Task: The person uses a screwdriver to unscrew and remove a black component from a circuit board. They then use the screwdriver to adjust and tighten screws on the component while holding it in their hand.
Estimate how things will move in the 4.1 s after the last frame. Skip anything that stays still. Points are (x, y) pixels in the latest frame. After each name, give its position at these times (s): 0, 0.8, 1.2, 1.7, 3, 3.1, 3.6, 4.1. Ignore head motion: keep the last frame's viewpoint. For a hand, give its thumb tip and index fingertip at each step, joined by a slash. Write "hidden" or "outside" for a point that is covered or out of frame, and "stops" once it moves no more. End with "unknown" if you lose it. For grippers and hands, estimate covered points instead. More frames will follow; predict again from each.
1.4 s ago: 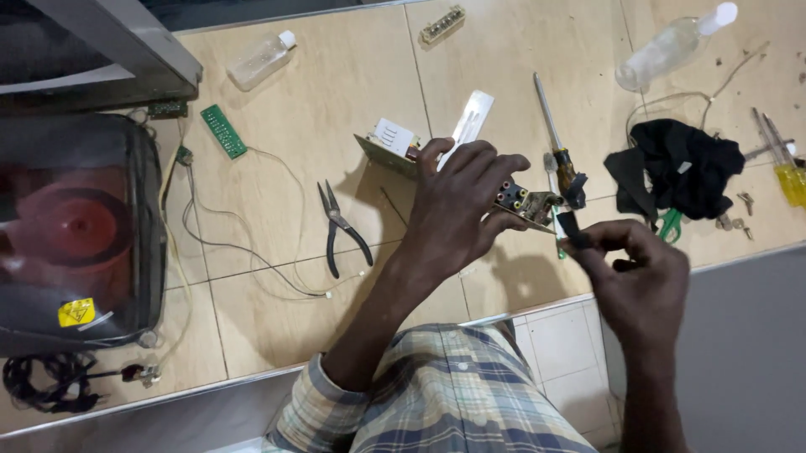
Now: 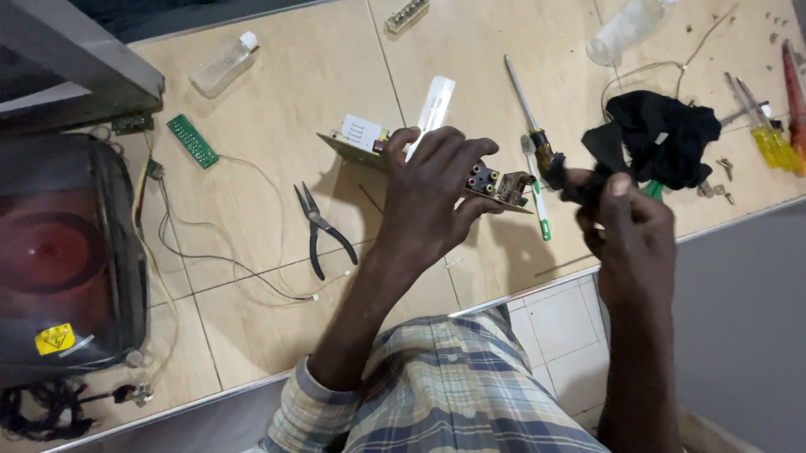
small black piece: (587, 190) (523, 179) (525, 191) (525, 177) (511, 191) (490, 189) (505, 169) (509, 186)
left hand: (503, 209)/(496, 148) (499, 213)/(493, 153) (499, 209)/(491, 160) (499, 213)/(492, 154) (493, 220)/(485, 164) (491, 224)/(484, 165) (491, 222)/(484, 161) (491, 215)/(486, 159)
right hand: (617, 170)/(571, 187) (505, 180)/(529, 175) (527, 200)/(540, 189) (516, 186)/(544, 185) (504, 199)/(521, 191) (506, 194)/(524, 194) (515, 160)/(536, 195) (535, 190)/(533, 166)

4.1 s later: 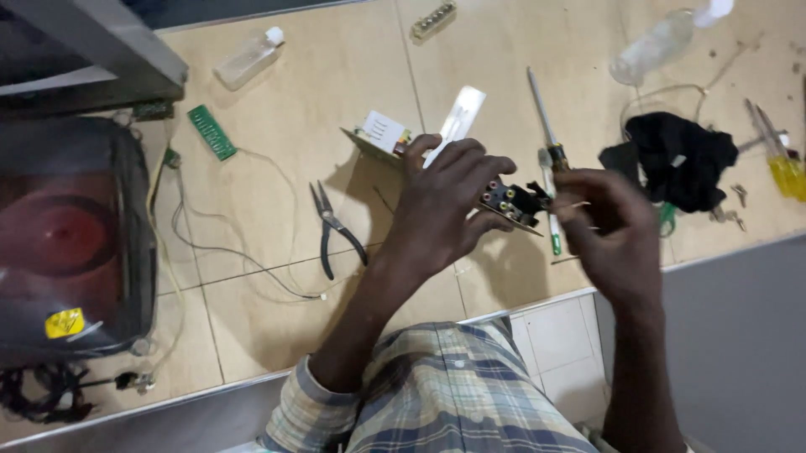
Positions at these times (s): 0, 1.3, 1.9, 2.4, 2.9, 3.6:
circuit board with RCA jacks: (446, 176) (454, 186) (455, 188) (466, 184) stops
small black piece: (531, 199) (628, 202) (515, 250) (507, 267) (554, 252) (590, 229)
thin metal rod tool: (569, 259) hidden (513, 328) (528, 314) (580, 263) (627, 241)
left hand: (511, 225)/(512, 170) (511, 239)/(515, 181) (502, 228)/(516, 185) (469, 200)/(496, 168) (477, 182)/(469, 177) (489, 186)/(479, 191)
right hand: (559, 204)/(557, 180) (649, 202)/(635, 212) (526, 253)/(522, 257) (523, 258)/(518, 262) (569, 236)/(563, 244) (609, 210)/(607, 228)

